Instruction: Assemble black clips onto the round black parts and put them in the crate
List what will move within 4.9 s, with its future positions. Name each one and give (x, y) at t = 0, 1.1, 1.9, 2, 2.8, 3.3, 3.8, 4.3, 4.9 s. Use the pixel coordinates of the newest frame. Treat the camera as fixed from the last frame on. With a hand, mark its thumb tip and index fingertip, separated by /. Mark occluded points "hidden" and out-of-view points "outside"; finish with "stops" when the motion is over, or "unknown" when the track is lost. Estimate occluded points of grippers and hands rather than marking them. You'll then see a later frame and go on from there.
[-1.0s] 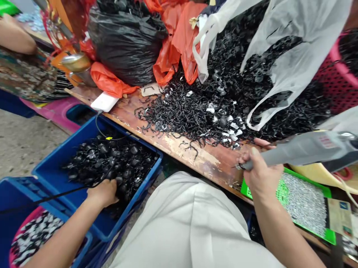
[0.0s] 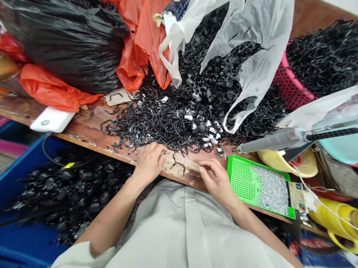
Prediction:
small white and black piece: hidden hidden hidden hidden (200, 160) (198, 162) (193, 149) (198, 155) (201, 149)
left hand: (164, 156)/(168, 152) (165, 154)/(166, 154) (198, 137)/(196, 137) (193, 119)/(196, 116) (201, 162)/(198, 157) (200, 166)/(201, 159) (193, 156)/(193, 145) (198, 162)/(199, 153) (205, 150)/(203, 145)
right hand: (202, 170)/(200, 165) (183, 173)/(175, 169) (215, 152)/(212, 157) (222, 151)/(219, 154) (206, 158)/(203, 157) (202, 158)/(200, 156) (204, 155)/(204, 157) (204, 159)/(203, 156) (200, 156)/(198, 147)

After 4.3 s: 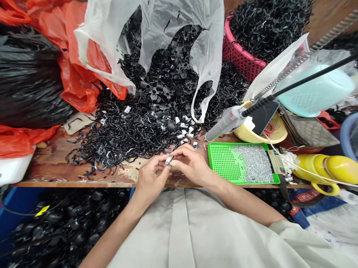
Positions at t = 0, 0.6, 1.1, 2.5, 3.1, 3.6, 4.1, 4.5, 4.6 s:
round black part: (171, 127) (171, 127) (171, 132) (166, 190) (126, 193) (143, 185) (149, 184) (143, 194) (143, 193)
small white and black piece: (168, 161) (170, 153) (162, 139) hidden (119, 188) (137, 180) (145, 181) (137, 188) (137, 187)
left hand: (171, 168)/(171, 158) (173, 154)/(172, 148) (165, 141)/(166, 135) (168, 194)/(173, 182) (124, 190)/(121, 183) (144, 184)/(141, 178) (152, 185)/(148, 178) (145, 190)/(142, 184) (144, 189)/(141, 183)
right hand: (173, 163)/(172, 161) (171, 160)/(167, 152) (168, 142)/(170, 135) (169, 198)/(165, 187) (129, 179)/(134, 174) (150, 183)/(142, 180) (155, 192)/(146, 181) (163, 172)/(161, 172) (162, 170)/(161, 170)

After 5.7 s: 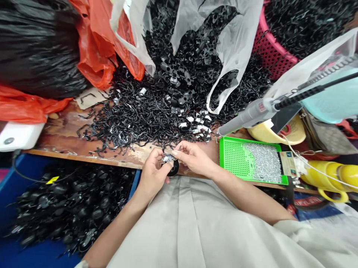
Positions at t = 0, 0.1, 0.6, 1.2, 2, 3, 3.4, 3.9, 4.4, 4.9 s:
round black part: (171, 166) (173, 166) (175, 169) (164, 164) (180, 170) (183, 162) (185, 164) (173, 159) (173, 162) (167, 167)
small white and black piece: (168, 159) (170, 160) (172, 163) (164, 161) (180, 168) (182, 161) (185, 162) (171, 157) (173, 159) (166, 165)
left hand: (174, 163)/(169, 158) (176, 163)/(171, 158) (178, 167)/(172, 162) (161, 157)/(163, 152) (181, 159)/(180, 162) (183, 152)/(182, 152) (184, 153)/(185, 153) (170, 151)/(170, 150) (171, 152)/(171, 152) (164, 154)/(166, 156)
right hand: (172, 153)/(177, 156) (173, 151)/(179, 157) (174, 156)/(181, 161) (174, 163)/(179, 164) (199, 149)/(192, 140) (239, 140)/(237, 141) (197, 156)/(197, 157) (181, 154)/(183, 159) (180, 157)/(182, 163) (173, 166)/(174, 167)

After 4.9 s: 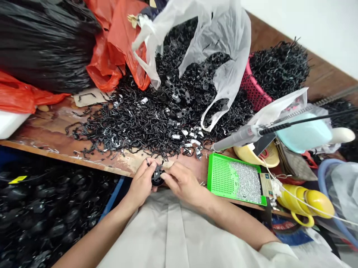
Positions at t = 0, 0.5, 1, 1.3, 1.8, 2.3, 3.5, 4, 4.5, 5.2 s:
grey electric screwdriver: (238, 138) (238, 138) (238, 138) (238, 138) (238, 138) (238, 138) (238, 138) (235, 131) (263, 156) (284, 165)
round black part: (158, 176) (144, 167) (151, 166) (160, 168) (165, 170) (165, 171) (177, 164) (195, 169) (206, 168) (213, 173)
small white and black piece: (157, 174) (143, 165) (150, 164) (160, 166) hidden hidden hidden hidden hidden hidden
flat black plastic clip: hidden hidden (177, 166) (179, 167) (167, 167) (165, 168) (178, 161) (193, 163) (205, 166) (212, 168)
left hand: (157, 163)/(158, 166) (142, 157)/(144, 157) (150, 154)/(152, 156) (159, 156)/(162, 159) (162, 159)/(169, 162) (168, 175)/(167, 158) (174, 170)/(179, 158) (199, 168)/(193, 161) (208, 167)/(206, 161) (219, 172)/(209, 166)
right hand: (165, 177)/(165, 178) (181, 117)/(175, 110) (183, 174)/(174, 167) (178, 173)/(177, 161) (168, 181)/(165, 157) (176, 169)/(171, 166) (180, 169)/(178, 176) (220, 143)/(223, 132) (237, 156)/(231, 148) (260, 163)/(260, 159)

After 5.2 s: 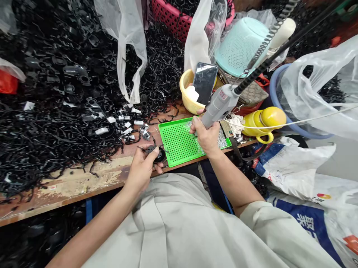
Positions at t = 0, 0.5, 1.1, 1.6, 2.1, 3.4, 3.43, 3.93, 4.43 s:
grey electric screwdriver: (217, 107) (217, 110) (193, 127) (188, 127) (216, 110) (189, 121) (186, 121) (183, 123) (213, 105)
round black part: (157, 154) (155, 155) (155, 158) (154, 160) (158, 162) stops
left hand: (161, 150)/(153, 149) (160, 151)/(151, 149) (159, 153)/(152, 151) (158, 157)/(151, 155) (156, 149)/(155, 154) (158, 151)/(157, 156) (158, 151)/(157, 156) (157, 154)/(157, 157) (157, 151)/(156, 154)
right hand: (194, 118)/(198, 113) (195, 119)/(196, 117) (158, 140)/(164, 125) (162, 143)/(165, 130) (193, 117)/(197, 113) (163, 131)/(167, 120) (162, 132)/(166, 121) (163, 134)/(165, 125) (192, 113)/(197, 109)

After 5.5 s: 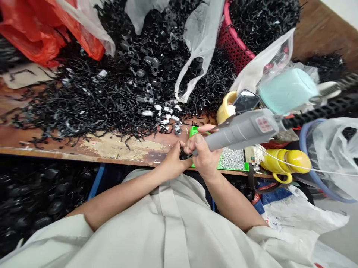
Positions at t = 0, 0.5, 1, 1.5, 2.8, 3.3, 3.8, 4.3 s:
grey electric screwdriver: (235, 133) (215, 119) (201, 110) (204, 100) stops
small white and black piece: hidden hidden hidden hidden (141, 113) (152, 132) (162, 136) (157, 132)

